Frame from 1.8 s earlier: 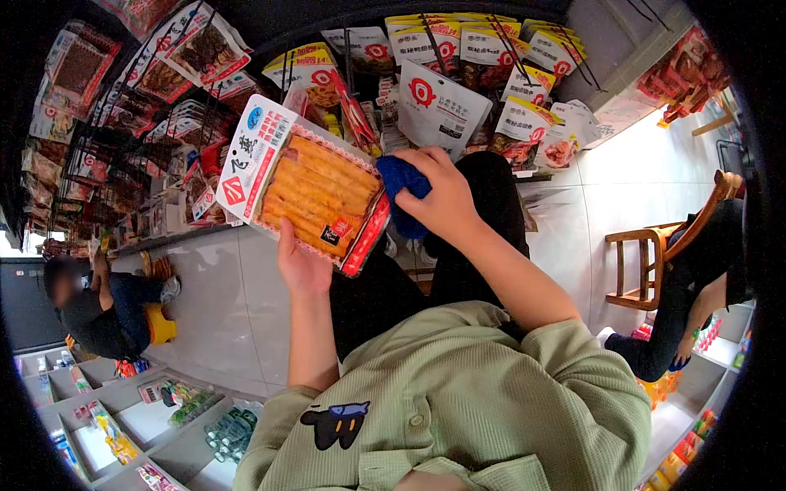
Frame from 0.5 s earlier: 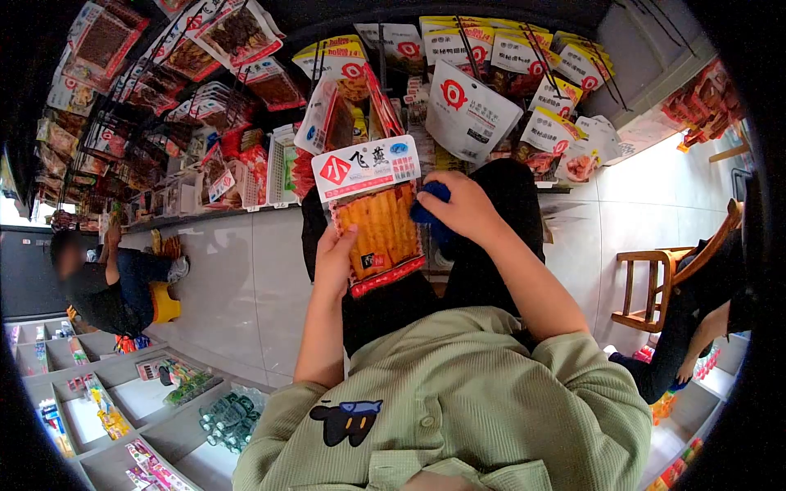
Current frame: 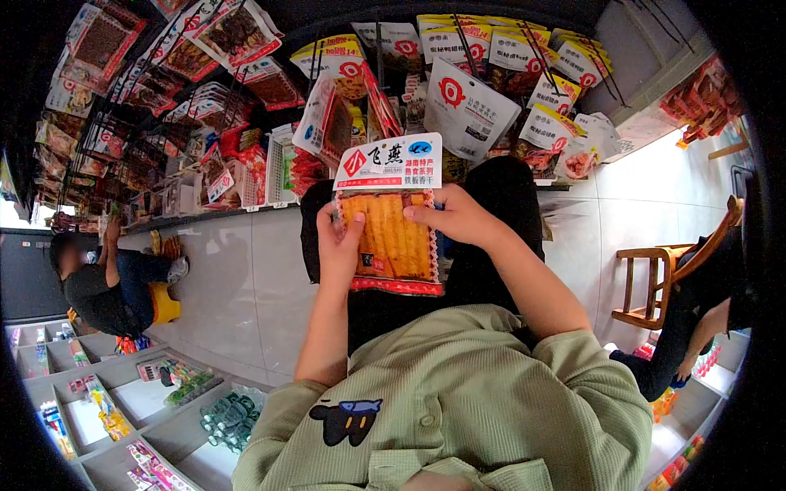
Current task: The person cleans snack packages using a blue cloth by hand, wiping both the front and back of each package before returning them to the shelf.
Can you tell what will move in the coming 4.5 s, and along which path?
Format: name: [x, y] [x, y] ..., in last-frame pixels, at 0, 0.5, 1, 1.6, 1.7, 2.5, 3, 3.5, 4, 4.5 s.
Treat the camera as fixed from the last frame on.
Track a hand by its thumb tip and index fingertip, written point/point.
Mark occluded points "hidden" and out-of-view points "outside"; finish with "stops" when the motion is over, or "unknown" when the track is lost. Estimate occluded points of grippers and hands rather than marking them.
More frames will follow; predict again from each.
orange tofu snack packet: [391, 218] [395, 170] [399, 191] [422, 254] [423, 241] [392, 218] [400, 176] [383, 199] [386, 176] [366, 159]
blue cloth: [443, 239] [429, 233] [413, 225] [408, 235] [419, 226] [423, 191] [393, 226] [434, 202] [450, 207] [407, 197]
left hand: [362, 214]/[345, 197] [413, 203]/[394, 170] [364, 196]/[378, 182] [403, 229]/[405, 206] [398, 224]/[400, 196] [353, 202]/[348, 176] [346, 199]/[340, 172] [332, 199]/[337, 174] [371, 215]/[379, 193] [360, 201]/[376, 184]
right hand: [407, 211]/[403, 204] [411, 226]/[418, 211] [401, 228]/[409, 197] [408, 202]/[411, 190] [422, 189]/[423, 176] [410, 202]/[416, 173] [393, 241]/[390, 206] [430, 189]/[439, 144] [452, 156]/[451, 149] [398, 226]/[398, 186]

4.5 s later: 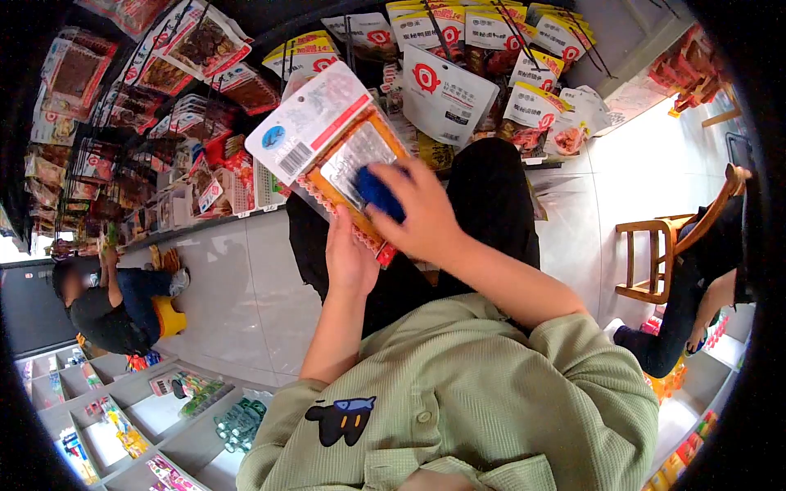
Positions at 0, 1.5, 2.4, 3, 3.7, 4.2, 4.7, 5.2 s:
orange tofu snack packet: [338, 157] [332, 202] [326, 160] [323, 149] [319, 145] stops
blue cloth: [381, 193] [410, 213] [402, 217] [406, 219] [407, 220] [409, 221] [410, 220] [410, 213]
left hand: [335, 201]/[352, 181] [339, 228]/[344, 214] [327, 172]/[326, 162] [325, 162]/[325, 155] [320, 159]/[321, 153] [322, 158]/[322, 151] [315, 161]/[315, 155] [322, 159]/[323, 157]
right hand: [375, 223]/[370, 182] [400, 208]/[406, 179] [394, 216]/[396, 185] [398, 216]/[400, 186] [400, 215]/[403, 185] [400, 215]/[404, 184] [403, 212]/[405, 183] [409, 203]/[410, 180]

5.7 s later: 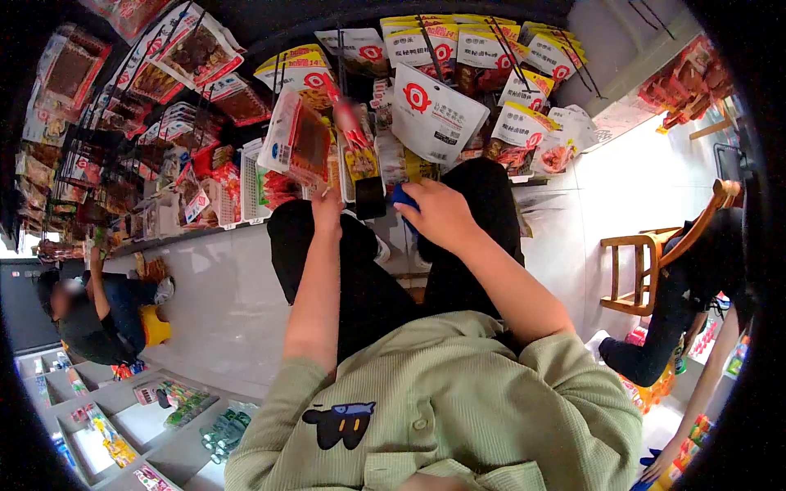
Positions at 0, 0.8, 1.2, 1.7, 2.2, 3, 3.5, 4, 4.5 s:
blue cloth: [404, 198] [429, 59] [431, 61] [423, 40] [436, 63] stops
left hand: [337, 186]/[328, 182] [346, 189]/[332, 176] [356, 188]/[342, 174] [360, 189]/[348, 175] [366, 193]/[364, 185] [403, 242]/[403, 236] [413, 291]/[417, 277] [449, 297]/[454, 284] [457, 288]/[457, 271]
right hand: [403, 203]/[410, 187] [463, 62]/[453, 53] [449, 69]/[452, 44] [429, 35]/[432, 26] [507, 107]/[508, 105] [482, 296]/[484, 301] [482, 299]/[484, 303] [480, 296]/[482, 300] [503, 280]/[503, 285]

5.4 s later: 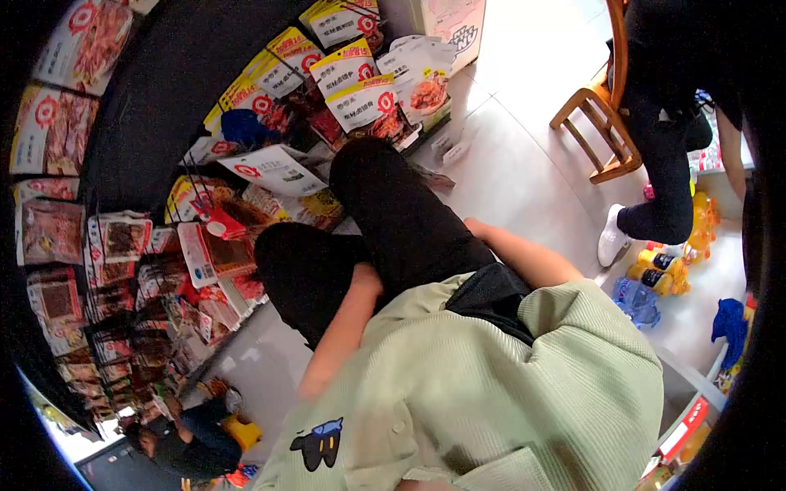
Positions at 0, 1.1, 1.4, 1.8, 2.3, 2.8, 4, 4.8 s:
left hand: [386, 274]/[379, 256] [380, 272]/[376, 257] [371, 276]/[367, 264] [386, 270]/[381, 257] [388, 264]/[384, 250] [355, 180]/[353, 179] [450, 169]/[449, 158] [435, 141]/[425, 125]
right hand: [444, 232]/[453, 234] [442, 232]/[452, 235] [441, 227]/[451, 231] [443, 229]/[454, 234] [465, 160]/[466, 149] [480, 140]/[472, 126] [471, 149]/[467, 149] [481, 111]/[477, 103]

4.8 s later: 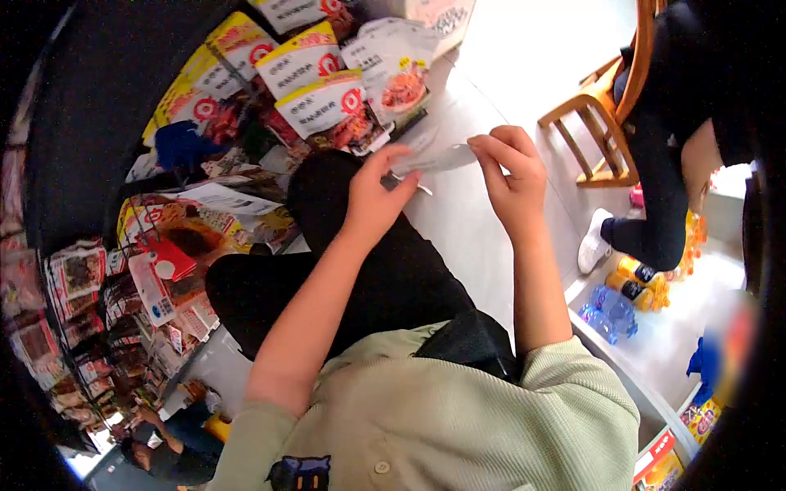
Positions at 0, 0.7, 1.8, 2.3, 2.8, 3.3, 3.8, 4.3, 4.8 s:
white vegetarian meat snack pouch: [432, 157] [336, 198] [179, 256] [174, 255] [178, 253] [177, 251] [16, 265] [16, 259] [57, 229]
left hand: [418, 178]/[407, 155] [292, 298]/[297, 280] [176, 418]/[181, 390] [176, 421]/[176, 390] [178, 417]/[184, 395] [176, 412]/[187, 393] [83, 457]/[71, 429] unknown
right hand: [485, 152]/[481, 143] [200, 299]/[168, 289] [218, 361]/[203, 335] [213, 366]/[198, 339] [219, 361]/[203, 337] [217, 367]/[201, 344] unknown

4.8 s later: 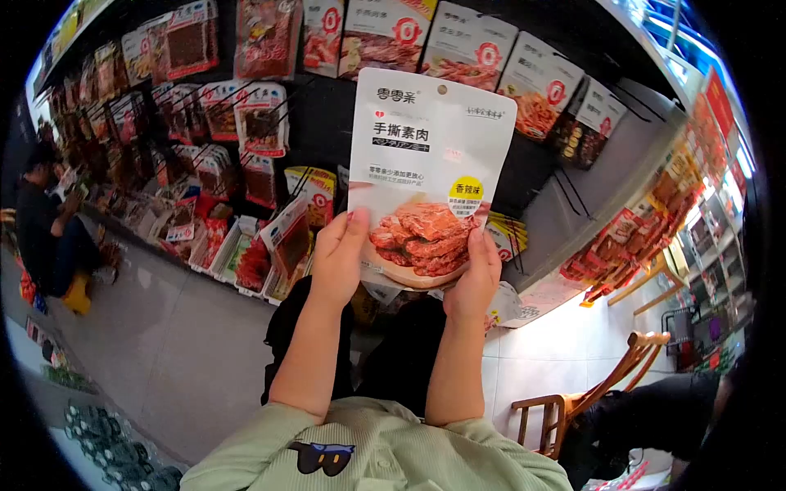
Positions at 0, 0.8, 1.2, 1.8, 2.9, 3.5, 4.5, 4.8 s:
white vegetarian meat snack pouch: [426, 178] [426, 155] [435, 186] [420, 219] [453, 227] [404, 215] [373, 235] [375, 232]
left hand: [360, 205]/[382, 209] [362, 167]/[378, 179] [379, 209]/[393, 215] [363, 243]/[378, 245] [410, 281]/[392, 236] [416, 290]/[372, 226] [356, 288]/[387, 240] [333, 278]/[372, 245]
right hand: [477, 228]/[466, 216] [462, 206]/[461, 192] [483, 235]/[473, 222] [465, 270]/[459, 255] [478, 275]/[471, 265] [418, 292]/[421, 268] [387, 290]/[412, 248] [414, 279]/[434, 244]

